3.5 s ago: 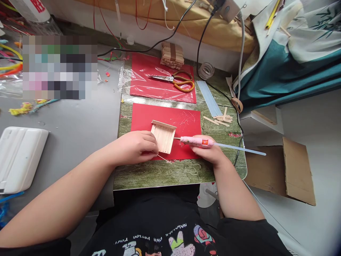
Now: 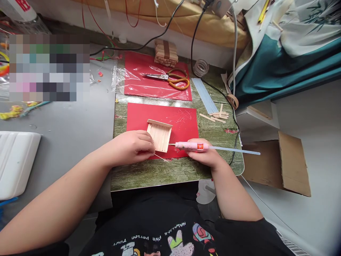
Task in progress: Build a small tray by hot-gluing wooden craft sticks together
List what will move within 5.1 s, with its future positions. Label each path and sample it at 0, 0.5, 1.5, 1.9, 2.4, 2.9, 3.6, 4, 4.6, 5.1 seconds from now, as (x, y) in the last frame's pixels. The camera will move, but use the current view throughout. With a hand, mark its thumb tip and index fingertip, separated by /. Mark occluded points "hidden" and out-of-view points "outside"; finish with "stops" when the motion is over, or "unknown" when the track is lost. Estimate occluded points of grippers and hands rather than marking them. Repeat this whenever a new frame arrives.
pink hot glue gun: (197, 146) (196, 147) (196, 150) (196, 150) (196, 149) (196, 150) (195, 151) (196, 149) (200, 137) (211, 120)

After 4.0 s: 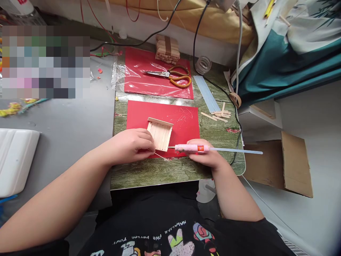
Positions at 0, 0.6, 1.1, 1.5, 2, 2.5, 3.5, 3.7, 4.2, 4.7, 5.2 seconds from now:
pink hot glue gun: (197, 149) (201, 136) (212, 119) (208, 122) (207, 124) stops
single wooden craft stick: (160, 156) (160, 156) (161, 155) (162, 142) (159, 133) (179, 142) (172, 138) stops
left hand: (152, 153)/(154, 155) (152, 152)/(154, 155) (150, 152)/(154, 154) (151, 143)/(153, 144) (155, 143)/(143, 150) (178, 156)/(166, 163) (169, 151)/(158, 152) stops
right hand: (187, 155)/(187, 156) (191, 143)/(188, 134) (209, 119)/(208, 119) (207, 127)/(209, 125) (208, 133)/(209, 127) (183, 135)/(180, 132) (175, 127)/(174, 126) stops

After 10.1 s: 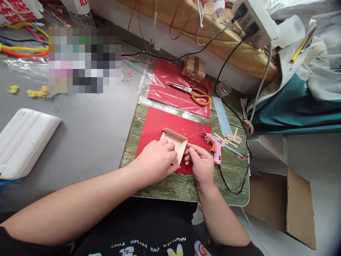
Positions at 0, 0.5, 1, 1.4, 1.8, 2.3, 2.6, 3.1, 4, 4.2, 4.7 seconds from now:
right hand: (190, 148)/(186, 145) (189, 148)/(186, 145) (189, 146)/(189, 141) (185, 149)/(190, 144) (179, 163)/(183, 171) (179, 163)/(180, 170) (179, 163)/(180, 170) (180, 163)/(179, 169) (180, 164)/(179, 169) (180, 164)/(179, 169) (182, 167)/(180, 162)

